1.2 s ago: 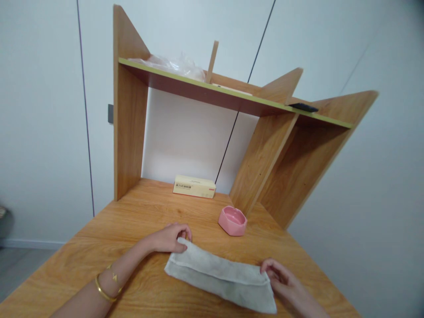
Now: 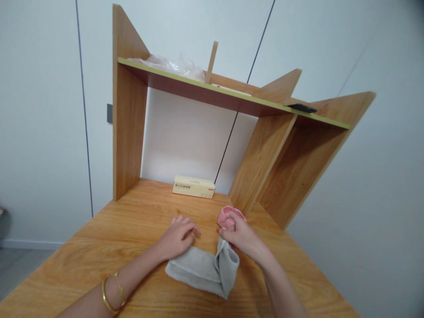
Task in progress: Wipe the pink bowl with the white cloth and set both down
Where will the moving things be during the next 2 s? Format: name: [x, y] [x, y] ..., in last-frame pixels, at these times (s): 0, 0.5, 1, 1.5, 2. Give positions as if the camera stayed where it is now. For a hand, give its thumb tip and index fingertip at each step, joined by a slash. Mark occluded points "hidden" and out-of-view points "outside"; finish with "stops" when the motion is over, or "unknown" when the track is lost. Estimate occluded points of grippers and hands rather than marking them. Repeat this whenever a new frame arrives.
white cloth: [209, 269] [187, 270] [192, 266] [193, 268] [240, 249]
left hand: [193, 236]/[198, 239] [171, 212]/[175, 214] [184, 239]/[181, 255] [179, 241]/[177, 253] [180, 235]/[185, 241]
right hand: [217, 231]/[221, 224] [177, 233]/[177, 229] [212, 258]/[223, 280] [210, 271]/[222, 276] [254, 249]/[260, 254]

